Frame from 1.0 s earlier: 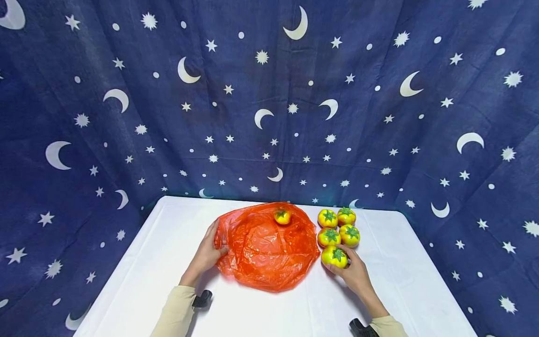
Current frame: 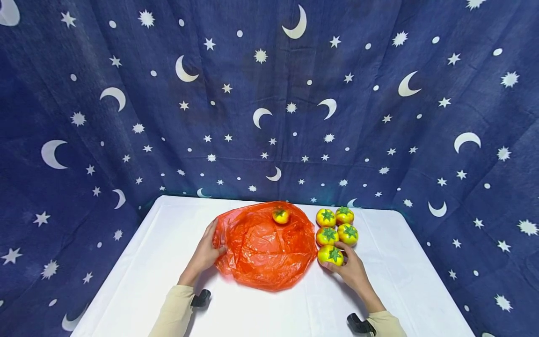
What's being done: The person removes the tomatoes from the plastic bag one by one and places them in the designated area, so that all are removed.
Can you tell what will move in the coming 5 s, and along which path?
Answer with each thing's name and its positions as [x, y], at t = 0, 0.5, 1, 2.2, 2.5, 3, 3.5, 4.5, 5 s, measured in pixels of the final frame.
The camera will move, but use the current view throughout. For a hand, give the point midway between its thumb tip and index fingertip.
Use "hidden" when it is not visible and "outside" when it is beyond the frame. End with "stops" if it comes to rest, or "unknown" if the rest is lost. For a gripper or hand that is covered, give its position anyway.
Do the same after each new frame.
right hand: [333, 255] [338, 246] [333, 234] [288, 223] [284, 218] [282, 216] stops

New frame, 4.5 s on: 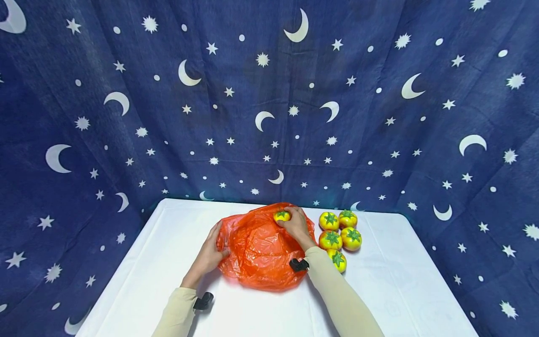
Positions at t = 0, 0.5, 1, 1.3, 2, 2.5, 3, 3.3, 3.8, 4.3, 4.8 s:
yellow tomato with green stem: [282, 217] [282, 220] [279, 222] [276, 224] [275, 225] [273, 224] [273, 224] [276, 224] [283, 226] [294, 231] [307, 236]
right hand: [283, 216] [283, 219] [281, 220] [277, 223] [275, 223] [273, 223] [273, 224] [275, 224] [282, 225] [295, 230] [308, 235]

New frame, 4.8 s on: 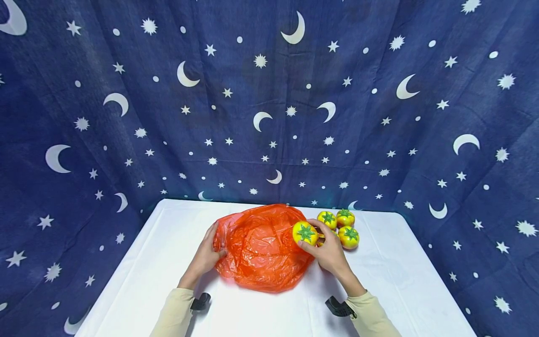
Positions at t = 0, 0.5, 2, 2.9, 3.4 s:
yellow tomato with green stem: [305, 234] [318, 236] [354, 249] [356, 257] [354, 257]
right hand: [306, 233] [318, 235] [357, 247] [359, 256] [357, 256]

